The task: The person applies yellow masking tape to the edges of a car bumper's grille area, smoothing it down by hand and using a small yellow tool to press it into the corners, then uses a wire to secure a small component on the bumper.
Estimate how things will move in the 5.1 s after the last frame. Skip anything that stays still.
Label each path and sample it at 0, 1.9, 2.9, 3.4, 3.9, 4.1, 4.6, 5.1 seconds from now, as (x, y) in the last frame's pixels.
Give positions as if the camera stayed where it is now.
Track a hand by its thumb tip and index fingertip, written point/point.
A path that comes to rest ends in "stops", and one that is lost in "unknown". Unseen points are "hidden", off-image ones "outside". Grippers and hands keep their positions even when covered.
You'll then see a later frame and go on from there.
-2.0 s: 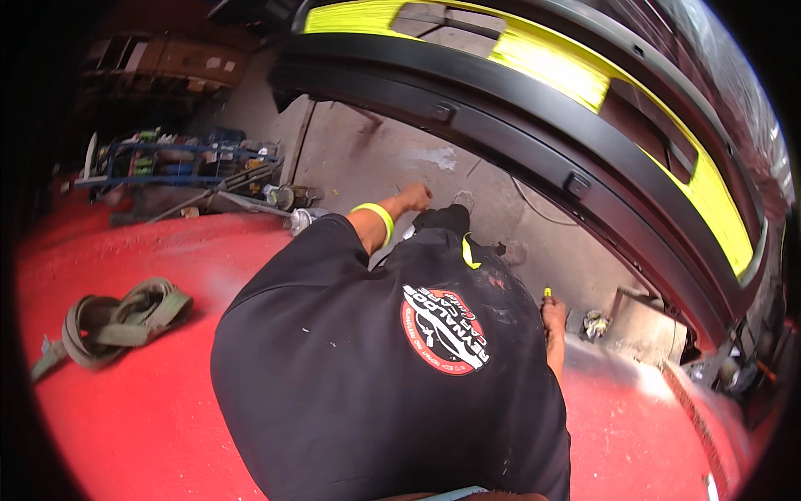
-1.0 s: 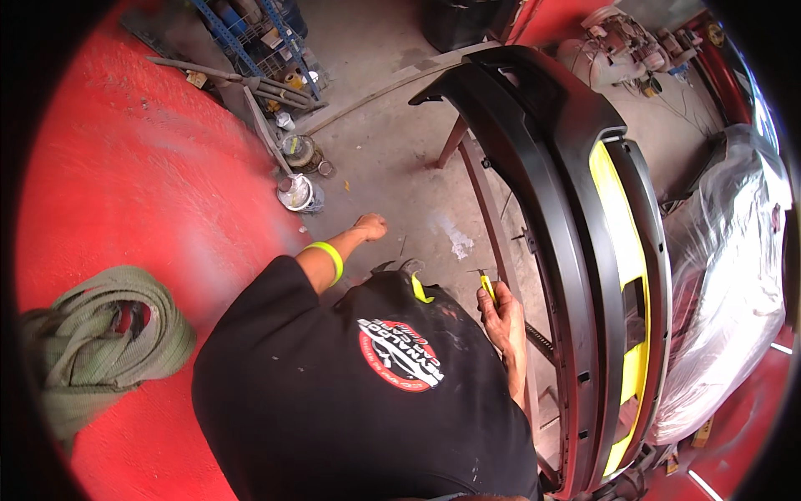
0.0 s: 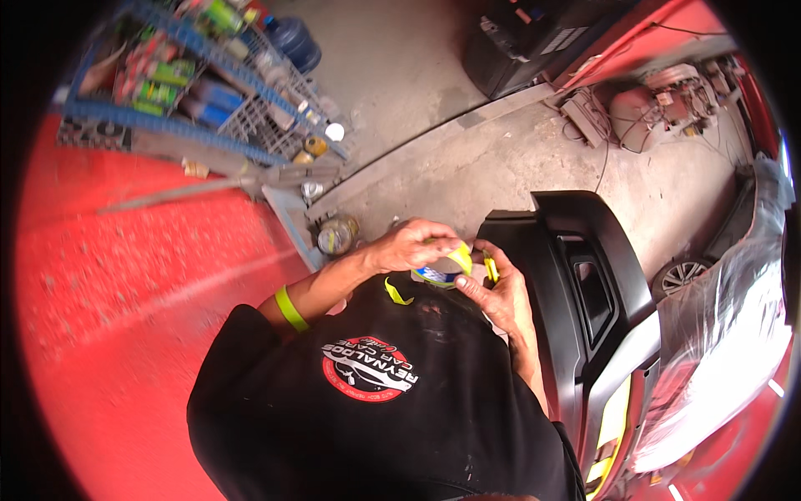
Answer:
yellow utility knife: (491, 268) hidden hidden hidden hidden (600, 393) (542, 219) (535, 179)
roll of yellow masking tape: (442, 264) hidden hidden hidden hidden (630, 385) (552, 204) (517, 155)
black-framed eyeglasses: hidden hidden hidden (695, 56) (579, 169) (547, 164) (530, 148) (564, 167)
white string: hidden hidden hidden (669, 46) (629, 191) (609, 198) (588, 170) (582, 172)

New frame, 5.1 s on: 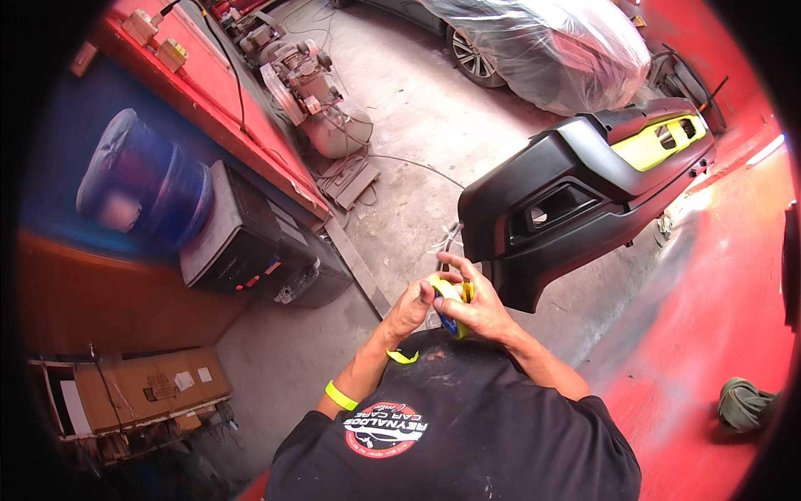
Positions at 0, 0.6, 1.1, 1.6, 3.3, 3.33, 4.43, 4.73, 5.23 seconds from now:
yellow utility knife: (468, 292) (465, 282) (453, 288) (454, 285) (475, 320) (475, 319) (526, 299) (510, 288) (491, 280)
roll of yellow masking tape: (447, 307) (393, 297) (416, 300) (421, 308) (409, 338) (408, 338) (398, 331) (432, 342) (437, 334)
black-framed eyeglasses: (446, 257) (428, 292) (436, 293) (441, 301) (415, 292) (415, 291) (458, 281) (461, 256) (489, 254)
white string: (447, 238) (458, 237) (468, 252) (470, 262) (454, 287) (453, 286) (475, 296) (465, 275) (461, 264)
left hand: (422, 271)/(453, 283) (389, 256)/(390, 280) (402, 264)/(413, 279) (409, 268)/(412, 274) (428, 329)/(424, 324) (427, 330)/(424, 324) (399, 285)/(405, 289) (470, 307)/(465, 280) (446, 279)/(452, 256)
right hand: (435, 305)/(440, 257) (472, 300)/(462, 288) (461, 291)/(446, 280) (458, 289)/(445, 291) (460, 329)/(457, 319) (461, 330)/(458, 319) (493, 296)/(486, 298) (474, 282)/(468, 277) (456, 281)/(451, 281)

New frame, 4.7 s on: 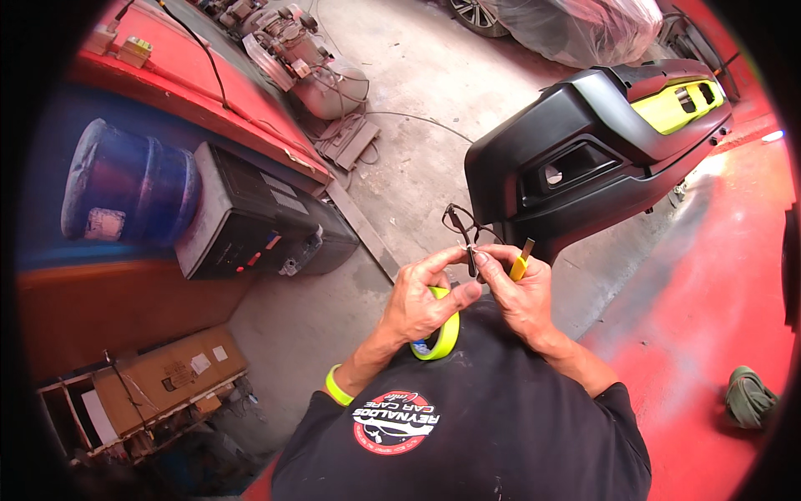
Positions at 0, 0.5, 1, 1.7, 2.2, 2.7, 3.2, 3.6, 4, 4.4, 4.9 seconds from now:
yellow utility knife: (521, 264) (500, 256) (490, 270) (525, 260) (501, 281) (498, 280) (483, 285) (477, 284) (480, 282) (529, 269) (610, 245)
roll of yellow masking tape: (436, 326) (440, 317) (436, 317) (397, 320) (407, 312) (434, 330) (430, 333) (428, 338) (432, 335) (432, 331) (423, 326)
black-framed eyeglasses: (466, 228) (497, 226) (460, 234) (454, 248) (411, 234) (447, 240) (455, 232) (469, 257) (476, 266) (476, 266) (460, 255)
white string: (471, 249) (465, 238) (451, 268) (431, 316) (437, 291) (452, 293) (441, 271) (454, 284) (462, 281) (465, 279) (442, 275)
left hand: (477, 287)/(470, 254) (449, 257)/(456, 228) (453, 256)/(461, 233) (402, 258)/(414, 262) (408, 245)/(423, 246) (441, 275)/(460, 282) (442, 288)/(437, 281) (447, 297)/(431, 293) (460, 302)/(446, 294) (460, 303)/(447, 294) (443, 288)/(431, 287)
right hand: (480, 258)/(473, 251) (460, 258)/(455, 256) (461, 264)/(454, 258) (479, 269)/(507, 216) (465, 290)/(470, 286) (500, 277)/(494, 278) (489, 290)/(487, 277) (498, 290)/(488, 270) (512, 295)/(485, 274) (513, 297)/(484, 274) (594, 263)/(584, 229)

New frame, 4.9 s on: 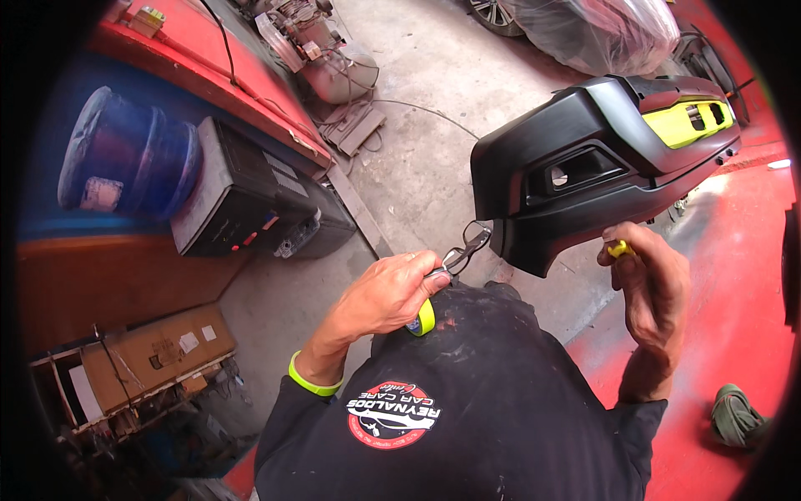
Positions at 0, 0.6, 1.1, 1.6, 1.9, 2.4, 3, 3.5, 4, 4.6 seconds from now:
yellow utility knife: (618, 249) (498, 297) (523, 302) (525, 255) (552, 228) (553, 235) (493, 309) (494, 311) (614, 268) (471, 323)
roll of yellow masking tape: (421, 317) (400, 318) (418, 311) (308, 281) (390, 293) (371, 315) (381, 347) (385, 350) (358, 341) (387, 346)
black-framed eyeglasses: (464, 248) (459, 287) (482, 282) (484, 265) (476, 262) (439, 274) (474, 302) (474, 306) (442, 292) (455, 276)
white string: (444, 267) (450, 290) (458, 257) (397, 240) (431, 189) (440, 254) (464, 304) (474, 312) (448, 305) (453, 295)
left hand: (444, 280)/(432, 278) (457, 276)/(467, 291) (456, 254)/(464, 262) (267, 217)/(286, 201) (406, 221)/(417, 213) (423, 258)/(436, 259) (453, 324)/(444, 322) (460, 330)/(443, 328) (421, 314)/(418, 304) (441, 305)/(436, 296)
right hand: (601, 267)/(594, 231) (499, 296)/(482, 279) (523, 302)/(507, 283) (507, 251)/(508, 236) (519, 223)/(518, 216) (536, 243)/(549, 212) (539, 320)/(502, 297) (531, 325)/(500, 299) (595, 281)/(594, 249) (469, 297)/(461, 286)

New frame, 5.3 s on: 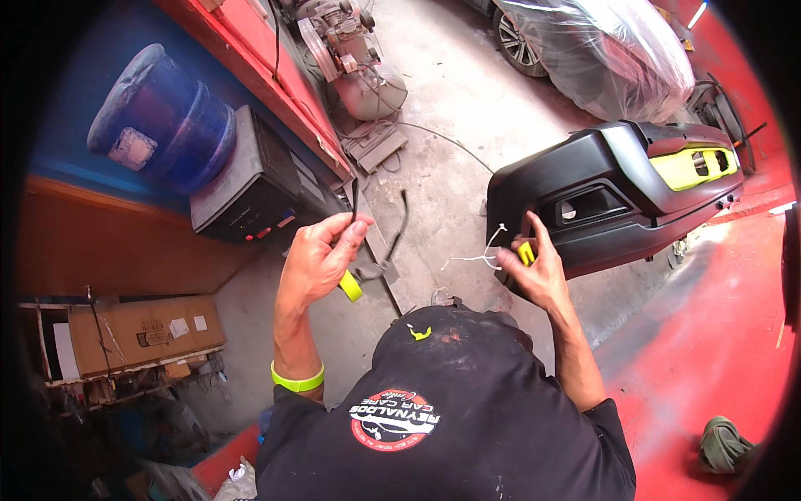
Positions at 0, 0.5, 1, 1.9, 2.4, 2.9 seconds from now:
yellow utility knife: (526, 253) (487, 245) (509, 241) outside hidden hidden
roll of yellow masking tape: (348, 284) (415, 298) (468, 260) outside outside outside
black-framed eyeglasses: (377, 257) (415, 266) (485, 212) hidden hidden hidden
left hand: (364, 224)/(368, 222) (411, 235)/(415, 247) (476, 200)/(480, 210) outside unknown
right hand: (504, 251)/(526, 218) (482, 255)/(476, 244) (491, 241)/(498, 237) outside unknown

